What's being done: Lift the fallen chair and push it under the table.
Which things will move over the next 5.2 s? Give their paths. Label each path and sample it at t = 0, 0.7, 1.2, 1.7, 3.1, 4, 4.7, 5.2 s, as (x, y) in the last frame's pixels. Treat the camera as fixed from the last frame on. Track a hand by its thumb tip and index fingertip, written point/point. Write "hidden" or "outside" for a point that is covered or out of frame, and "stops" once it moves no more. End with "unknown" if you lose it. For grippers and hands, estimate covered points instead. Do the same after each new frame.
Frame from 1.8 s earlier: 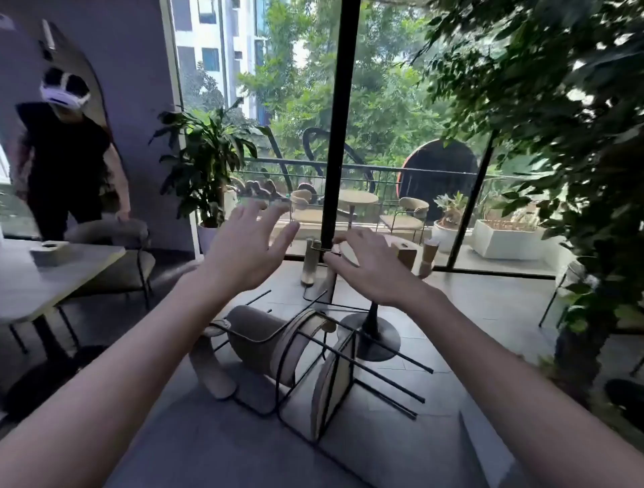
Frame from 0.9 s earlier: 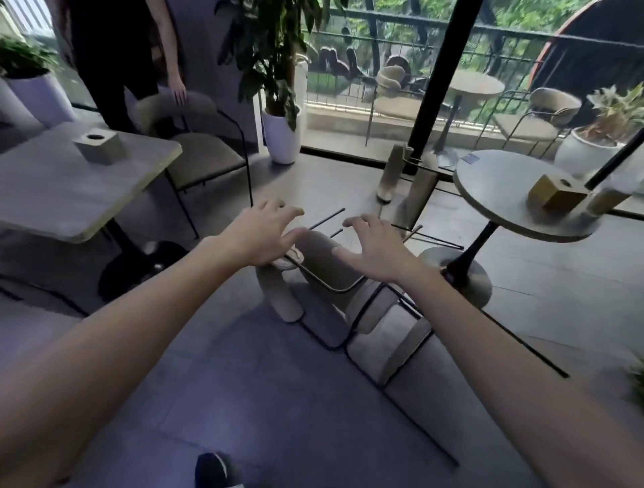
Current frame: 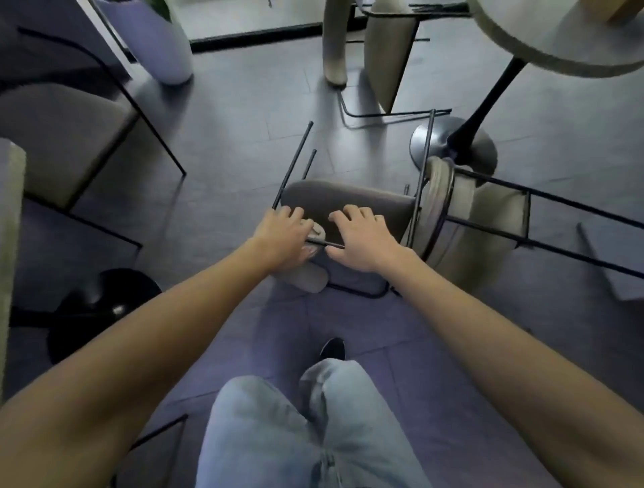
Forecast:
beige padded chair with black metal frame: (334, 221) (344, 224) (341, 220) (332, 224) (327, 137) (335, 74) (345, 46) (351, 34)
left hand: (313, 248)/(307, 223) (287, 251)/(285, 228) (283, 247)/(283, 231) (274, 246)/(275, 234) (287, 71)/(288, 58) (327, 4)/outside outside outside
right hand: (327, 247)/(333, 217) (294, 249)/(296, 237) (290, 242)/(295, 232) (283, 241)/(285, 230) (300, 63)/(295, 50) outside outside outside

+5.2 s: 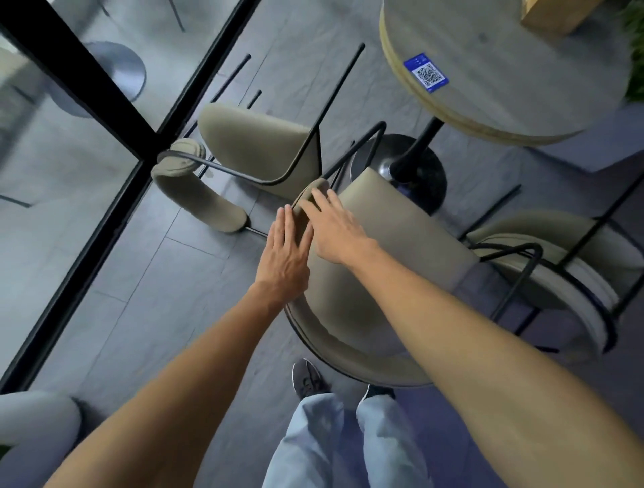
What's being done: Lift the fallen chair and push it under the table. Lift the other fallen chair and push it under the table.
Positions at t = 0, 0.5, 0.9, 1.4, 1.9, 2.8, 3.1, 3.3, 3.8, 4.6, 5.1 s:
beige padded chair with black metal frame: (382, 282) (398, 295) (398, 295) (374, 283) (370, 273) (380, 238) (387, 223) (391, 218) (397, 208) (400, 200) (424, 216)
left hand: (299, 265)/(308, 216) (363, 323)/(369, 273) (319, 371)/(350, 325) (318, 351)/(313, 314) (324, 359)/(304, 326) (355, 322)/(339, 295) (362, 297)/(349, 273) (369, 285)/(356, 265) (384, 265)/(368, 248) (398, 259)/(380, 244) (258, 197)/(255, 175)
right hand: (323, 232)/(303, 199) (370, 317)/(375, 274) (350, 385)/(367, 351) (340, 376)/(335, 352) (350, 375)/(337, 352) (379, 329)/(368, 309) (380, 307)/(375, 287) (378, 295)/(380, 278) (392, 276)/(394, 260) (383, 267)/(394, 244) (250, 222)/(272, 175)

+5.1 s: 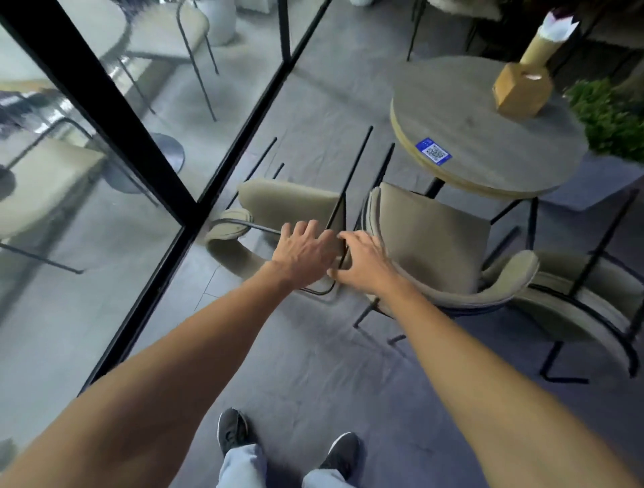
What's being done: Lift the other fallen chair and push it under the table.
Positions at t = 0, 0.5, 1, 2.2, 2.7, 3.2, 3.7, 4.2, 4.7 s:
beige padded chair with black metal frame: (282, 216) (282, 216) (274, 212) (284, 209) (278, 180) (284, 141) (281, 112) (302, 87) (322, 70)
left hand: (331, 252)/(325, 236) (190, 223)/(189, 206) (204, 225)/(204, 203) (215, 231)/(218, 207) (206, 174)/(209, 153) (216, 112)/(219, 103) (247, 61)/(247, 55) (283, 36)/(286, 16) (303, 26)/outside
right hand: (327, 271)/(338, 235) (201, 227)/(215, 201) (219, 230)/(219, 207) (223, 230)/(216, 203) (216, 167)/(209, 148) (225, 105)/(220, 99) (257, 51)/(246, 51) (299, 25)/(295, 21) (329, 24)/(329, 15)

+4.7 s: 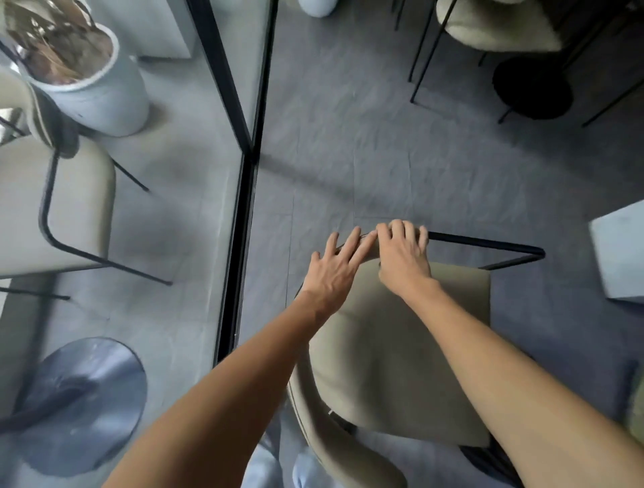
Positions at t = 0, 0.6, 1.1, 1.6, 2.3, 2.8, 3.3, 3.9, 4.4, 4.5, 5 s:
beige padded chair with black metal frame: (392, 347) (394, 299) (432, 286) (470, 256) (485, 225) (478, 221) (463, 221) (456, 239) (486, 237) (495, 238) (521, 259)
left hand: (338, 277)/(365, 229) (344, 249)/(385, 218) (388, 221)/(430, 198) (430, 184)/(474, 172) (446, 173)/(478, 175) (408, 200)/(440, 223) (393, 186)/(404, 195) (399, 182)/(405, 196) (444, 162)/(448, 186) (450, 161)/(460, 184) (504, 170)/(497, 200)
right hand: (393, 265)/(384, 238) (385, 226)/(387, 203) (424, 218)/(441, 179) (451, 193)/(480, 157) (449, 170)/(493, 160) (390, 213)/(437, 234) (388, 191)/(391, 211) (378, 216)/(392, 223) (418, 194)/(424, 199) (430, 192)/(436, 198) (474, 205)/(475, 208)

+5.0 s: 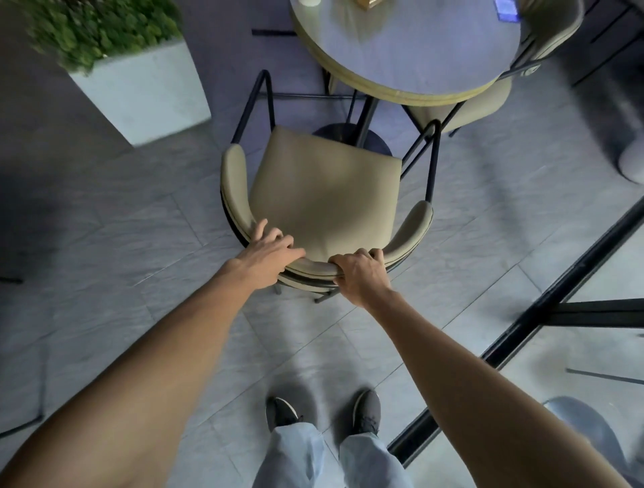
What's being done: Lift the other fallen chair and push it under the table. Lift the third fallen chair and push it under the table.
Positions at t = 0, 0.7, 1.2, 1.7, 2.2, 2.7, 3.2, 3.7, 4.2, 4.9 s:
beige padded chair with black metal frame: (325, 201) (341, 180) (343, 179) (341, 186) stops
left hand: (266, 257)/(304, 248) (294, 226)/(320, 220) (290, 224)/(319, 198) (393, 214)/(389, 176) outside outside outside outside outside outside
right hand: (337, 267)/(332, 264) (350, 238)/(343, 231) (347, 239)/(345, 229) (409, 224)/(417, 185) outside outside outside outside outside outside

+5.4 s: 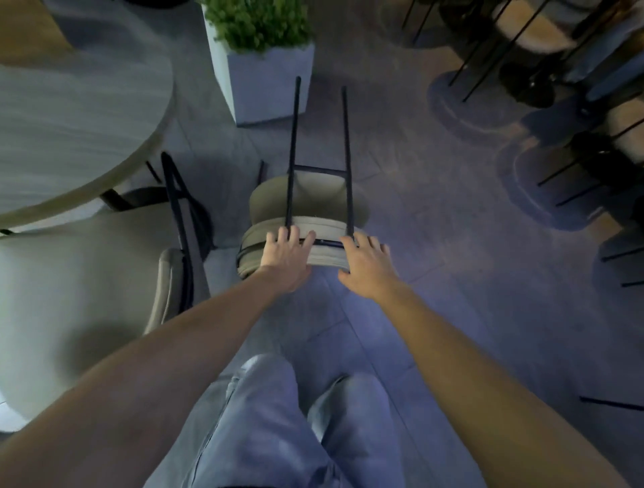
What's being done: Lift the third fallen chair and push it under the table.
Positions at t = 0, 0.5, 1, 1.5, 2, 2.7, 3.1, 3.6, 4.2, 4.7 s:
beige padded chair with black metal frame: (305, 219) (314, 222) (329, 216) (360, 176) (355, 127) (370, 89) (355, 72) (336, 55) (335, 67) (347, 69)
left hand: (310, 263)/(309, 230) (299, 258)/(315, 228) (314, 260)/(329, 219) (351, 202)/(362, 161) (350, 83)/(352, 56) (357, 21)/outside outside outside outside outside
right hand: (340, 269)/(345, 237) (336, 264)/(328, 235) (353, 261)/(343, 224) (396, 196)/(380, 161) (386, 92)/(365, 37) (365, 4)/outside outside outside (352, 16)/outside (364, 21)/outside

